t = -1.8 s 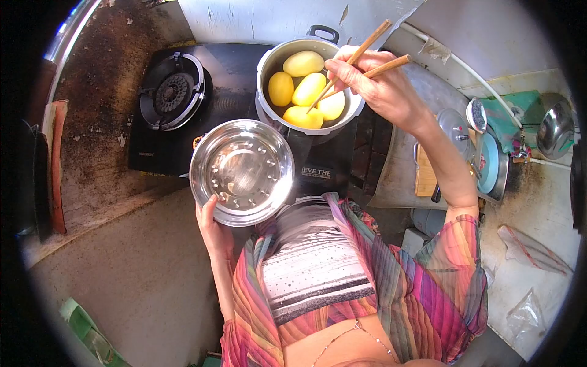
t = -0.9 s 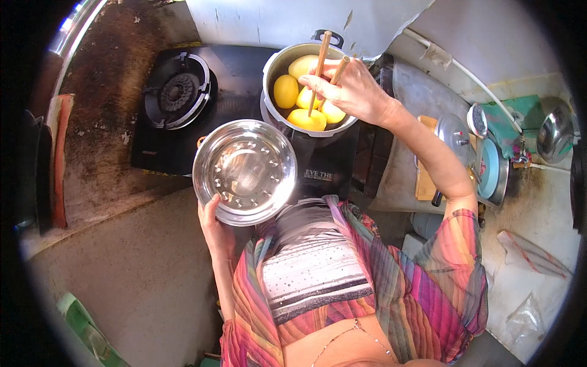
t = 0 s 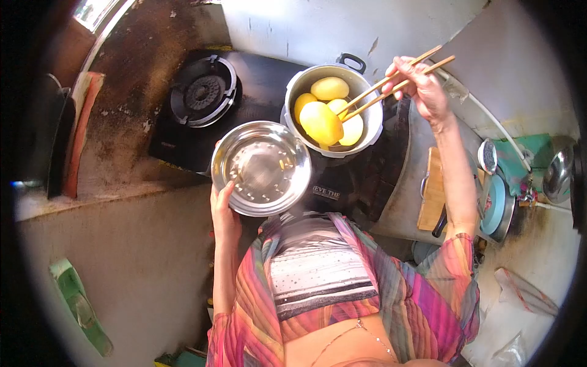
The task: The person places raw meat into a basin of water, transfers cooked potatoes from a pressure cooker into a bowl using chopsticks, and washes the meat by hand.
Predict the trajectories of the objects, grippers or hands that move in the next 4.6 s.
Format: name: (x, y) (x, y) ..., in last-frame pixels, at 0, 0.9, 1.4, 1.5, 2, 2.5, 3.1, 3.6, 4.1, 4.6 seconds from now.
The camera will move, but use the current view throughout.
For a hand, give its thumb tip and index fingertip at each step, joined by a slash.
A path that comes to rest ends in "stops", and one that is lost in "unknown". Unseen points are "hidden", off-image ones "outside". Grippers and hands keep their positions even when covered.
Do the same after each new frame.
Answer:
stainless steel bowl: (261, 169) (257, 171) (253, 169) (253, 170) (249, 176) (250, 173) (247, 170) (251, 163) (252, 167) (246, 170)
pair of wooden chopsticks: (393, 85) (309, 91) (403, 106) (390, 99) (366, 91) (356, 90) (376, 100) (267, 117) (304, 65) (390, 75)
peeled yellow potato: (321, 123) (272, 147) (271, 143) (272, 145) (266, 150) (268, 148) (265, 144) (267, 137) (266, 142) (262, 144)
peeled yellow potato: (304, 106) (304, 106) (304, 106) (304, 106) (304, 106) (314, 108) (314, 100) (246, 168) (255, 161) (242, 167)
left hand: (229, 184)/(227, 169) (233, 189)/(229, 176) (224, 187)/(224, 177) (224, 188)/(224, 179) (222, 194)/(222, 183) (222, 191)/(221, 180) (219, 188)/(218, 177) (216, 180)/(222, 166) (219, 184)/(226, 172) (212, 190)/(219, 177)
right hand: (399, 62)/(390, 75) (275, 69)/(286, 82) (407, 90)/(397, 93) (391, 84)/(383, 88) (360, 76)/(357, 84) (349, 77)/(347, 85) (390, 85)/(380, 89) (244, 116)/(252, 125) (259, 38)/(272, 56) (390, 56)/(385, 64)

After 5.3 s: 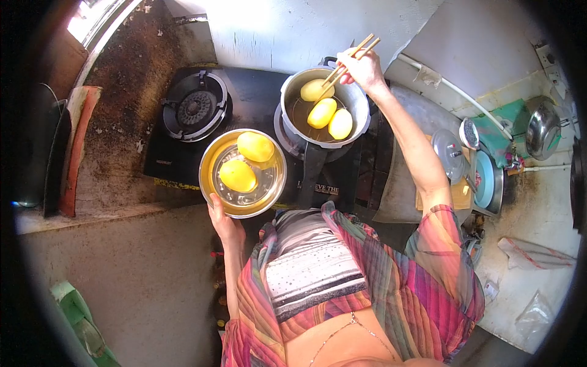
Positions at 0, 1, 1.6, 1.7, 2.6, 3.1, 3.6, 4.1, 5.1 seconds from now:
stainless steel bowl: (242, 173) (245, 161) (251, 163) (251, 163) (243, 168) (244, 166) (245, 163) (248, 160) (245, 164)
pair of wooden chopsticks: (345, 67) (354, 90) (224, 96) (216, 84) (364, 84) (351, 87) (374, 98) (376, 101) (334, 159)
peeled yellow potato: (255, 147) (260, 136) (268, 137) (268, 137) (258, 142) (259, 140) (261, 137) (264, 135) (260, 140)
peeled yellow potato: (238, 176) (242, 162) (255, 171) (253, 175) (241, 177) (242, 175) (244, 170) (246, 168) (242, 174)
peeled yellow potato: (316, 90) (291, 99) (223, 153) (238, 146) (220, 156) (221, 154) (224, 151) (225, 148) (222, 155)
peeled yellow potato: (322, 113) (322, 113) (322, 113) (322, 113) (321, 113) (321, 113) (311, 113) (304, 122) (307, 114)
left hand: (212, 195)/(217, 184) (214, 179)/(219, 168) (217, 182)/(220, 167) (218, 181)/(223, 167) (211, 188)/(217, 176) (211, 186)/(217, 175) (212, 180)/(218, 170) (215, 177)/(221, 167) (212, 182)/(219, 173)
right hand: (340, 55)/(340, 62) (375, 71)/(363, 76) (202, 97)/(214, 104) (195, 82)/(207, 89) (353, 74)/(352, 83) (340, 81)/(340, 89) (385, 83)/(376, 88) (380, 85)/(372, 91) (321, 156)/(324, 144)

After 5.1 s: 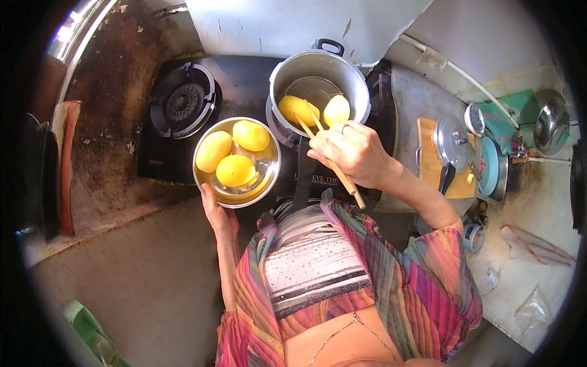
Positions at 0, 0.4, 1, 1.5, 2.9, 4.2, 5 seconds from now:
stainless steel bowl: (237, 162) (234, 165) (234, 164) (238, 156) (227, 149) (238, 162) (237, 162)
pair of wooden chopsticks: (330, 161) (294, 149) (340, 71) (352, 66) (354, 71) (361, 92) (370, 108)
peeled yellow potato: (250, 135) (247, 137) (248, 136) (253, 130) (230, 117) (247, 131) (247, 133)
peeled yellow potato: (235, 171) (234, 172) (234, 172) (237, 164) (223, 157) (232, 171) (232, 171)
peeled yellow potato: (214, 151) (211, 154) (211, 153) (215, 145) (200, 145) (212, 152) (212, 152)
peeled yellow potato: (298, 111) (293, 112) (303, 105) (300, 102) (253, 147) (265, 166) (263, 166)
right hand: (315, 157)/(318, 145) (286, 148)/(293, 140) (326, 70)/(326, 75) (356, 50)/(350, 59) (330, 51)/(328, 63) (355, 98)/(351, 94) (356, 104)/(360, 104)

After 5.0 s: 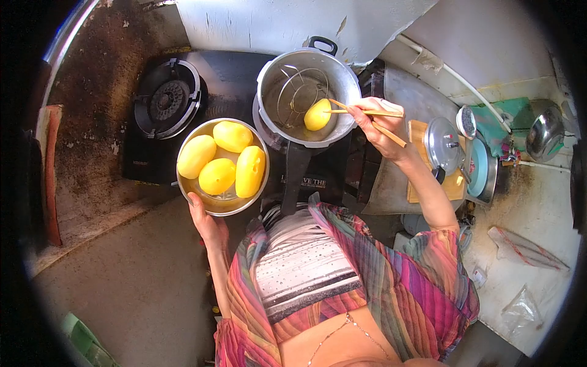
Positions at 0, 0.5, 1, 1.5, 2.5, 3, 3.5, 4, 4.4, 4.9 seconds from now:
stainless steel bowl: (223, 167) (223, 165) (223, 167) (223, 169) (219, 172) (223, 176) (287, 178) (419, 183) (433, 140) (426, 97)
pair of wooden chopsticks: (365, 116) (372, 120) (353, 121) (336, 81) (316, 86) (270, 67) (466, 154) (498, 210) (492, 228) (490, 217)
peeled yellow potato: (233, 136) (232, 134) (233, 136) (233, 138) (219, 140) (238, 141) (327, 150) (443, 172) (450, 137) (440, 96)
peeled yellow potato: (217, 176) (217, 175) (217, 177) (218, 178) (215, 182) (216, 189) (275, 192) (412, 193) (429, 147) (422, 98)
peeled yellow potato: (196, 156) (196, 155) (197, 157) (197, 159) (192, 162) (190, 162) (249, 150) (413, 163) (428, 125) (421, 81)
peeled yellow potato: (249, 172) (249, 169) (250, 171) (250, 173) (247, 180) (253, 189) (322, 202) (430, 202) (442, 157) (434, 112)
peeled yellow potato: (317, 115) (317, 116) (316, 117) (302, 131) (244, 141) (191, 202) (293, 153) (424, 170) (440, 134) (434, 93)
right hand: (350, 111)/(355, 111) (360, 114)/(364, 114) (340, 114)/(343, 114) (329, 69)/(331, 78) (327, 59)/(320, 67) (210, 66)/(229, 81) (515, 151)/(488, 145) (514, 219)/(509, 214) (504, 239)/(500, 235) (502, 229)/(499, 226)

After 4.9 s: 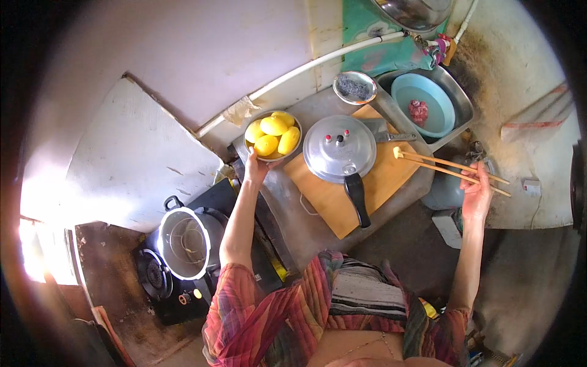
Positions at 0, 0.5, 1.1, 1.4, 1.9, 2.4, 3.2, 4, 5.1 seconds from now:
pair of wooden chopsticks: (453, 169) (419, 163) (356, 181) (329, 205) (297, 189) (288, 222) stops
wire steamer rack: (191, 241) (191, 241) (191, 241) (191, 241) (191, 241) (191, 241) (286, 148) (436, 96) (401, 114)
left hand: (252, 145)/(265, 140) (258, 144)/(263, 152) (292, 300)/(296, 300) (252, 327)/(255, 327) (207, 295)/(214, 291) (203, 295)/(212, 293) (201, 301)/(198, 300) (404, 179)/(402, 178) (411, 104)/(414, 106)
right hand: (483, 166)/(476, 165) (447, 157)/(437, 158) (378, 179)/(365, 179) (342, 221)/(334, 217) (313, 199)/(299, 199) (165, 240)/(161, 231) (311, 144)/(304, 151) (446, 83)/(444, 85) (418, 113)/(413, 109)

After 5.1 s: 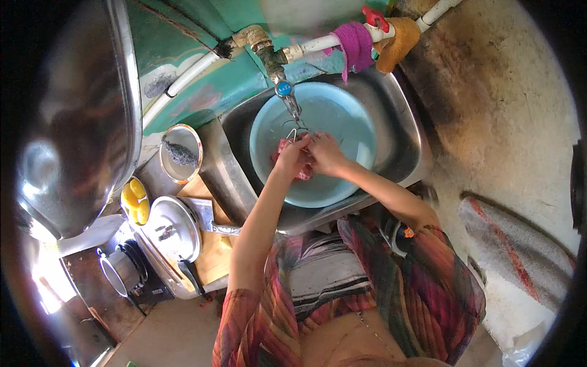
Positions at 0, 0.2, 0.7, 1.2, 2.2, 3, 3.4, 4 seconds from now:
wire steamer rack: (301, 136) (317, 128) (318, 124) (310, 116) (315, 146) (295, 135) stops
left hand: (304, 135)/(313, 135) (306, 134)/(316, 132) (308, 127)/(315, 126) (301, 135)/(309, 126) (270, 126)/(291, 119) (258, 147)/(273, 141) (261, 139)/(274, 132) (249, 130)/(277, 122)
right hand: (314, 151)/(308, 141) (323, 129)/(321, 121) (329, 112)/(327, 102) (290, 120)/(278, 102) (287, 187)/(285, 167) (325, 133)/(319, 129) (308, 156)/(312, 151) (308, 114)/(311, 96)

